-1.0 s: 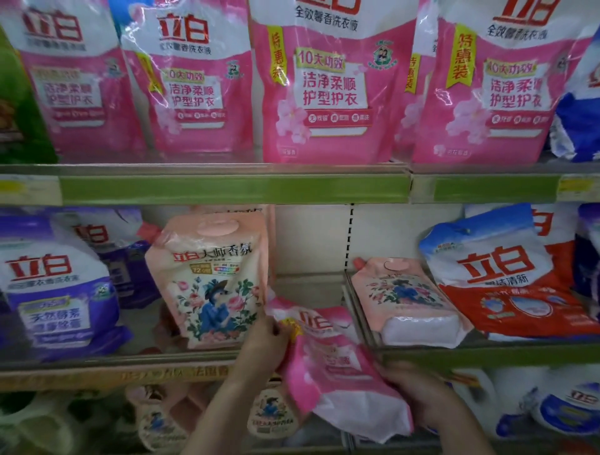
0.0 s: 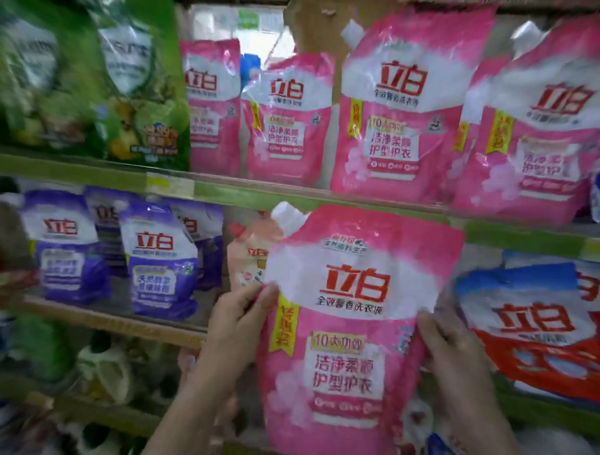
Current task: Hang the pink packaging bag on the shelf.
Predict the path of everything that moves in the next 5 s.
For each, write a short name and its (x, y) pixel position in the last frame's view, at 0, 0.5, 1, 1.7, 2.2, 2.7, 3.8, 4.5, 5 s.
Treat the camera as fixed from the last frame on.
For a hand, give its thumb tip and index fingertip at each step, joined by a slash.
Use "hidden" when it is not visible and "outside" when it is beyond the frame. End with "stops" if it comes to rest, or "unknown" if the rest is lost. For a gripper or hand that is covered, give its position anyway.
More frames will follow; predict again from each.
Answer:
bright pink detergent pouch: (349, 333) (266, 82) (269, 98) (270, 102) (268, 115) stops
peach floral detergent pouch: (434, 332) (434, 332) (434, 332) (434, 332) (434, 332) (434, 332) (435, 334) (394, 289) (394, 298)
right hand: (414, 310)/(400, 322) (331, 44)/(335, 72) (317, 88)/(312, 112) (316, 125)/(316, 136) (306, 153)/(310, 147) (367, 293)/(360, 290) (471, 327)/(465, 336) (435, 297)/(428, 297) (435, 310)/(427, 309)

